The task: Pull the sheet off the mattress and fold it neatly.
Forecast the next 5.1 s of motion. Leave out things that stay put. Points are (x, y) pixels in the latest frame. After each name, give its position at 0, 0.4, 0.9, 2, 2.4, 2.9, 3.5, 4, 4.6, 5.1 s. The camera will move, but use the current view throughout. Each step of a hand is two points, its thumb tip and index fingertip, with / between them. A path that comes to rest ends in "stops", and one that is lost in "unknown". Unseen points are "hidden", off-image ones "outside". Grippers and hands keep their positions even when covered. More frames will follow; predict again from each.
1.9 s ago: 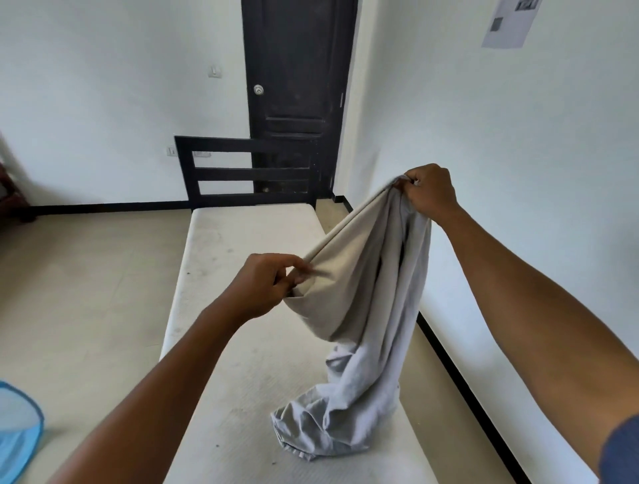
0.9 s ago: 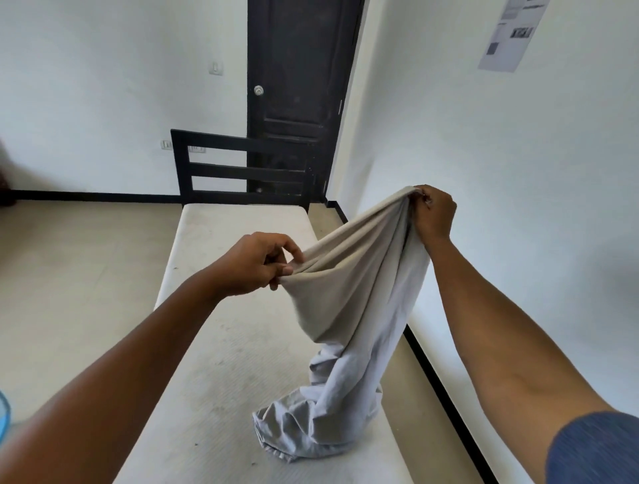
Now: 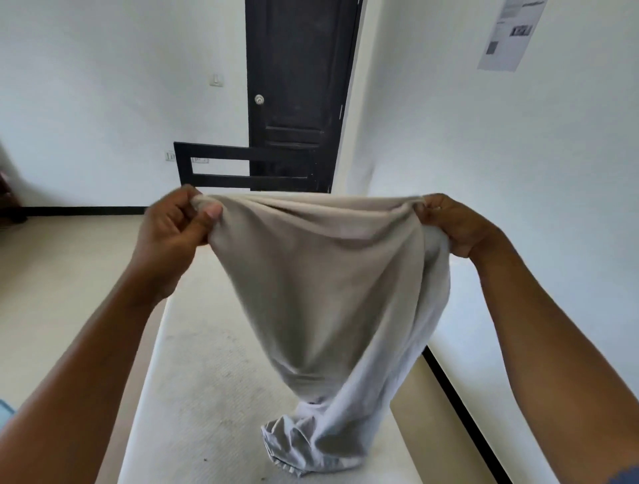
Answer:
light grey bed sheet: (334, 304) (321, 331) (327, 336) (327, 434) (310, 366) (310, 144) (279, 306) (273, 375) (276, 409) (281, 403)
left hand: (218, 205)/(209, 218) (193, 223)/(189, 231) (227, 263)/(215, 265) (266, 430)/(245, 440) (277, 323)/(282, 326) (257, 92)/(257, 77) (197, 379)/(207, 350) outside (224, 453)/(227, 447) (291, 458)/(288, 445)
right hand: (404, 213)/(397, 222) (427, 251)/(428, 248) (417, 258)/(416, 264) (387, 417)/(387, 416) (329, 315)/(327, 324) (364, 120)/(358, 114) (347, 342)/(339, 333) outside (338, 417)/(344, 410) (365, 416)/(374, 416)

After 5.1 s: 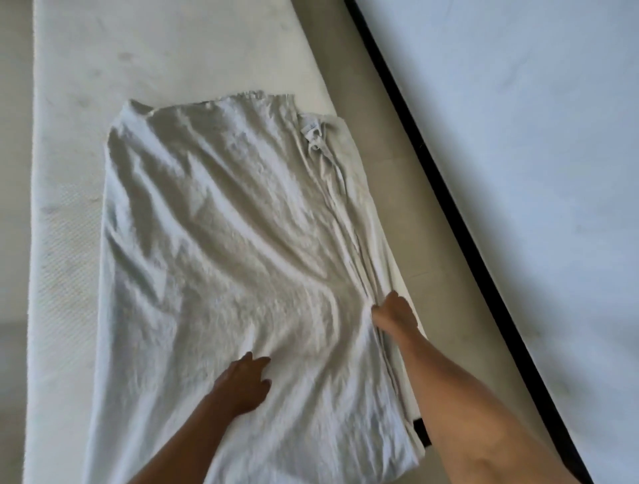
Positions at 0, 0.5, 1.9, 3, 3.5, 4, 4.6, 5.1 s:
light grey bed sheet: (250, 299) (260, 287) (263, 195) (262, 161) (262, 170) (274, 219) (265, 173) (239, 170)
left hand: (270, 376)/(266, 352) (382, 353)/(360, 344) (331, 167)/(323, 163) (322, 142)/(320, 135) (321, 151)/(319, 149) (364, 175)/(359, 163) (293, 109)/(294, 123) (211, 78)/(219, 73)
right hand: (376, 307)/(389, 302) (366, 274)/(378, 268) (350, 144)/(355, 156) (316, 112)/(318, 118) (323, 114)/(322, 118) (380, 136)/(382, 131) (302, 130)/(293, 128) (256, 85)/(261, 98)

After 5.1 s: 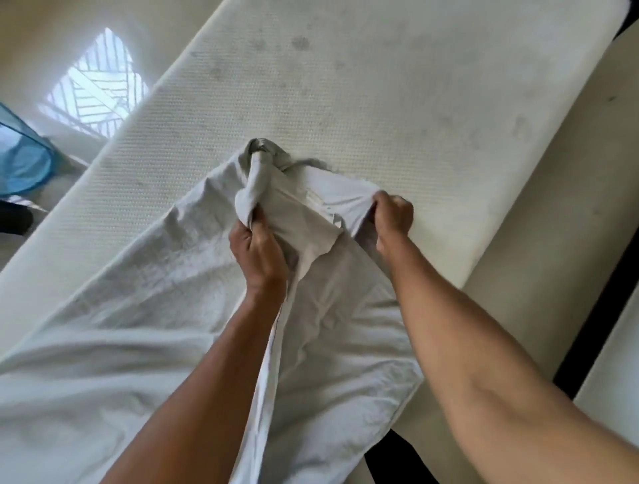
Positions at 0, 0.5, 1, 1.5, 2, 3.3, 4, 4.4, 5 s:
light grey bed sheet: (180, 339) (206, 389) (207, 385) (179, 401) (164, 445) outside outside (80, 465) outside
left hand: (251, 208)/(269, 207) (432, 386)/(423, 329) (331, 362)/(333, 359) outside outside outside outside outside outside
right hand: (374, 197)/(370, 212) (445, 331)/(419, 321) (438, 321)/(456, 305) (301, 438)/(289, 408) outside outside outside (45, 379)/(48, 358) outside

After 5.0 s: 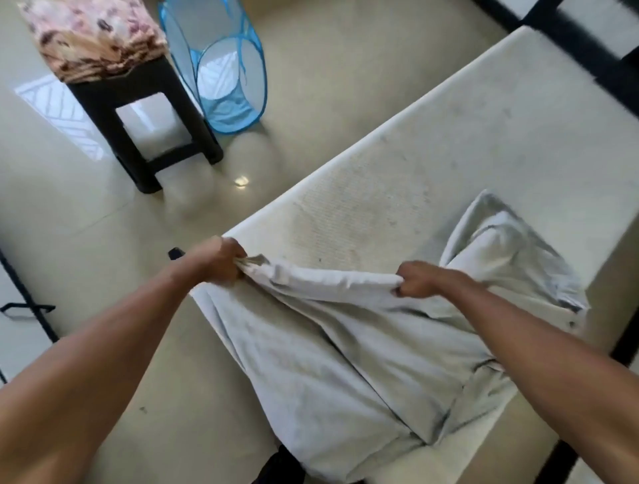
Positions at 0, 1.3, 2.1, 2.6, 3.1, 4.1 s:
light grey bed sheet: (389, 349) outside outside outside outside outside
left hand: (238, 277)/(239, 270) outside outside outside/(529, 439) outside/(632, 462) outside
right hand: (395, 299)/(401, 294) outside outside unknown

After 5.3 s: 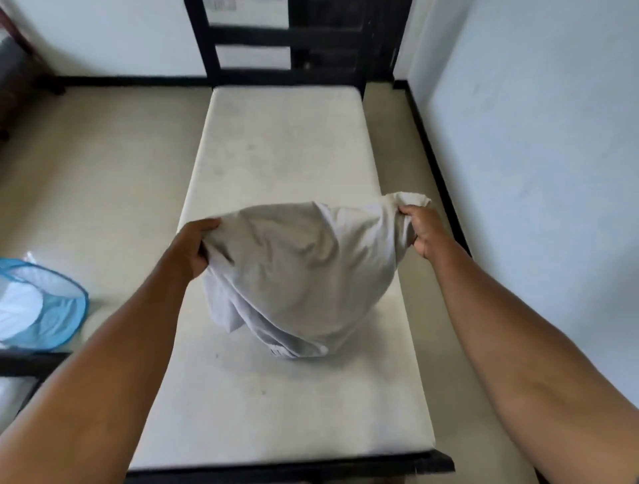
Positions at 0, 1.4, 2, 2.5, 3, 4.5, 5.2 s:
light grey bed sheet: (305, 269) (308, 357) (312, 363) (306, 366) (310, 348) (311, 348) (311, 237)
left hand: (222, 226)/(226, 224) (236, 406)/(235, 408) (234, 352)/(246, 365) (232, 332)/(231, 341) (247, 269)/(244, 277) (240, 329)/(247, 334) (232, 235)/(231, 230)
right hand: (397, 211)/(397, 210) (406, 394)/(401, 398) (368, 350)/(374, 356) (364, 315)/(371, 324) (387, 290)/(390, 295) (376, 359)/(377, 354) (395, 258)/(393, 251)

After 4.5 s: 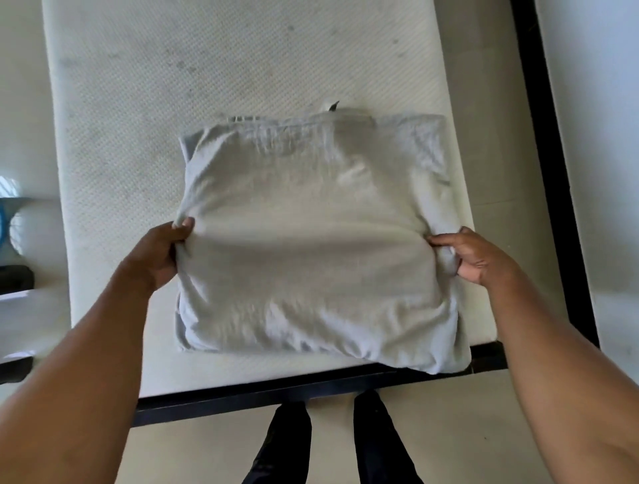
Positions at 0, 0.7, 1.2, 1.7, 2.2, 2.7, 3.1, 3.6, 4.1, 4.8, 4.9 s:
light grey bed sheet: (319, 239) outside (326, 270) (332, 256) (333, 248) (327, 249) (336, 255) (337, 247) (331, 250) (329, 258) (331, 260)
left hand: (197, 223)/(211, 229) outside (198, 313)/(198, 313) (171, 184)/(165, 214) (176, 284)/(182, 296) (196, 303)/(201, 311) (209, 293)/(188, 280) (260, 213)/(251, 184) (240, 217)/(221, 194) (293, 311)/(310, 320) (323, 299)/(318, 298)
right hand: (425, 246)/(428, 238) (540, 0)/outside (445, 310)/(445, 314) (505, 207)/(499, 236) (466, 303)/(476, 302) (457, 311)/(474, 328) (464, 292)/(472, 285) (388, 220)/(397, 190) (416, 209)/(436, 186) (324, 224)/(341, 180) (315, 231)/(337, 182)

